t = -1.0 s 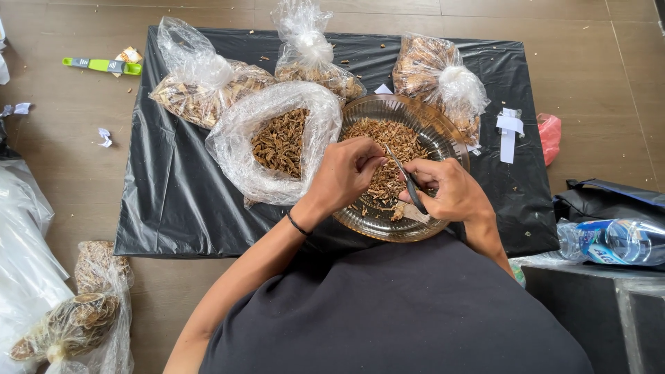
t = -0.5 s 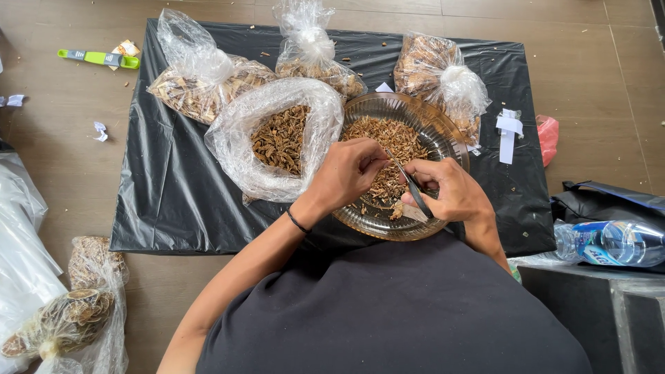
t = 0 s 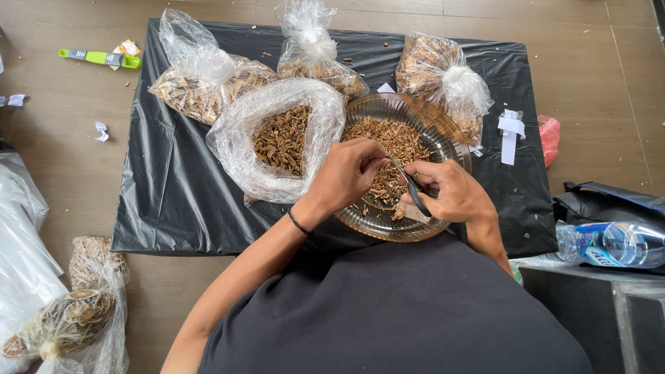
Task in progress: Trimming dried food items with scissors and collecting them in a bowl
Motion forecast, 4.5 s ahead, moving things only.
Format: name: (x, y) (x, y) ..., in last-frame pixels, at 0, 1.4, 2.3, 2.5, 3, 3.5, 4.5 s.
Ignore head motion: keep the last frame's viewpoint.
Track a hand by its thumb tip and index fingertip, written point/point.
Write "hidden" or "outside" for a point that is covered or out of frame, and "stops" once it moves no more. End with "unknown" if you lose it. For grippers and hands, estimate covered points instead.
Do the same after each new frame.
black-handled scissors: (410, 186) (413, 187) (415, 189) (414, 190) (413, 189) (412, 188) (423, 176)
left hand: (380, 160)/(386, 163) (384, 163)/(390, 166) (382, 163)/(386, 169) (384, 163)/(387, 167) (383, 164)/(386, 170) (383, 164)/(386, 170) (349, 143)/(358, 136)
right hand: (406, 196)/(402, 183) (407, 202)/(406, 189) (408, 203)/(407, 188) (407, 205)/(408, 191) (407, 205)/(406, 191) (406, 201)/(404, 190) (412, 188)/(413, 169)

